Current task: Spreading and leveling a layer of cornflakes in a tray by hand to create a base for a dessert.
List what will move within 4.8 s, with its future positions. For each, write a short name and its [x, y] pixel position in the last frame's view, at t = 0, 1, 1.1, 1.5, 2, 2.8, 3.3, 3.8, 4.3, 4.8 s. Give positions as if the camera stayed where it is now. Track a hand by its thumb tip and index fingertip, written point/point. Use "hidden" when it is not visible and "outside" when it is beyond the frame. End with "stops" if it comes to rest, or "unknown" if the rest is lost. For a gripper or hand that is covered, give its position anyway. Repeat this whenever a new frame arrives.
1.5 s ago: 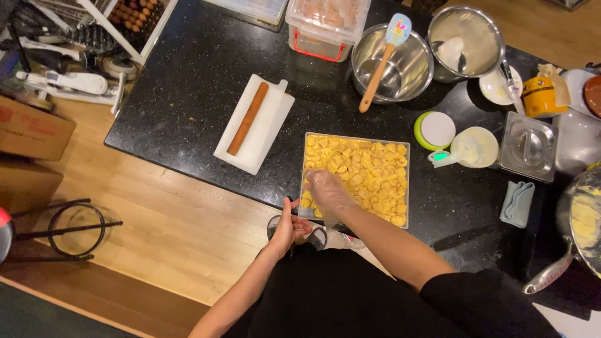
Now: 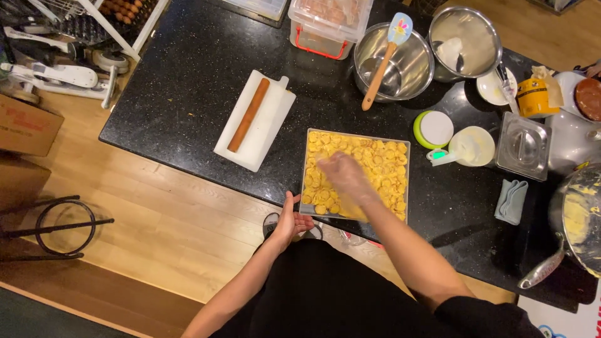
right hand: [315, 166]/[321, 172] [317, 179]/[319, 184] [318, 181]/[318, 187] [310, 193]/[309, 196] [309, 177]/[313, 178] [307, 199]/[309, 191] [310, 206]/[308, 198] [312, 206]/[312, 198] [309, 214]/[311, 198] [305, 209]/[304, 205]

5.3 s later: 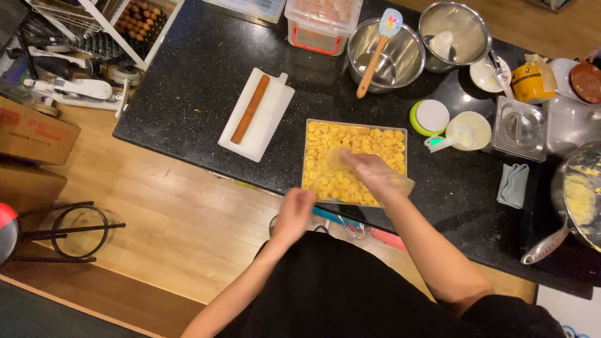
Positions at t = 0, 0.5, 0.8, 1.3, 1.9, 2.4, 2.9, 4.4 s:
left hand: [315, 196]/[310, 195] [384, 213]/[372, 223] [313, 205]/[316, 219] [271, 197]/[288, 211] [270, 194]/[291, 207] [271, 195]/[291, 208] [275, 189]/[293, 202] [292, 125]/[297, 142]
right hand: [336, 148]/[339, 155] [371, 139]/[363, 141] [316, 187]/[314, 184] [306, 194]/[304, 191] [304, 198]/[306, 191] [314, 198]/[313, 192] [316, 197]/[314, 192] [329, 170]/[342, 152]

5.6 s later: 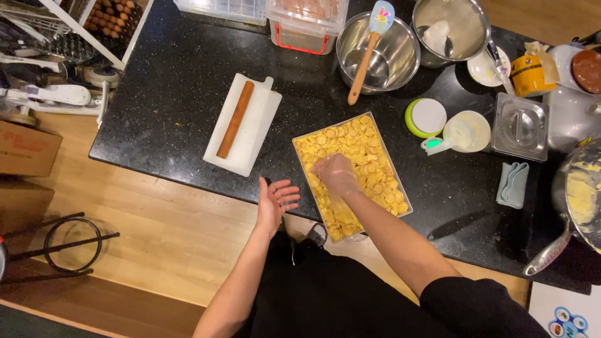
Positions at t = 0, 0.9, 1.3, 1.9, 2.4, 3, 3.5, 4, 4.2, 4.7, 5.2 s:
left hand: [259, 177]/[289, 182] [276, 158]/[296, 160] [276, 158]/[295, 160] [277, 158]/[295, 160] [275, 158]/[295, 160] [280, 157]/[296, 158] [284, 161]/[296, 160] stops
right hand: [312, 170]/[313, 171] [311, 160]/[313, 158] [303, 154]/[307, 153] [305, 155]/[311, 153] [299, 146]/[303, 147] [317, 187]/[318, 185] [320, 187]/[321, 187] [315, 197]/[319, 197] [308, 194]/[320, 194] [332, 198]/[334, 199] [321, 200]/[320, 200]

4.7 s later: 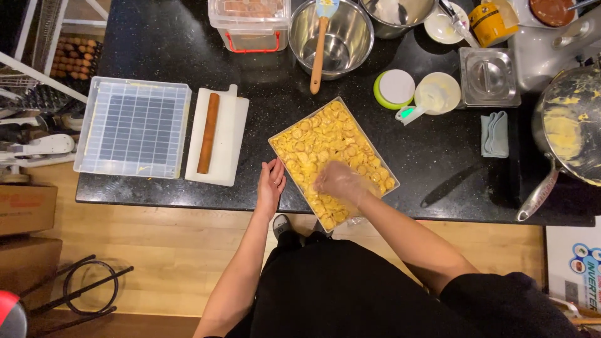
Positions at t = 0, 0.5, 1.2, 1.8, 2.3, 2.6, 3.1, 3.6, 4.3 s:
square metal tray of yellow cornflake mixture: [333, 163] [333, 163] [333, 163] [333, 163] [333, 163] [333, 163] [333, 163] [333, 163] [362, 155]
left hand: [262, 162]/[275, 159] [262, 162]/[275, 159] [265, 165]/[281, 164] [261, 167]/[281, 165] [260, 166]/[281, 165] [257, 165]/[280, 166] [260, 164]/[283, 166] [259, 166]/[282, 168] [267, 170]/[293, 172]
right hand: [318, 189]/[321, 189] [306, 194]/[306, 194] [303, 186]/[306, 177] [305, 182]/[303, 178] [303, 180]/[297, 178] [334, 156]/[333, 154] [335, 178]/[333, 158] [317, 175]/[310, 153] [331, 157]/[341, 166]

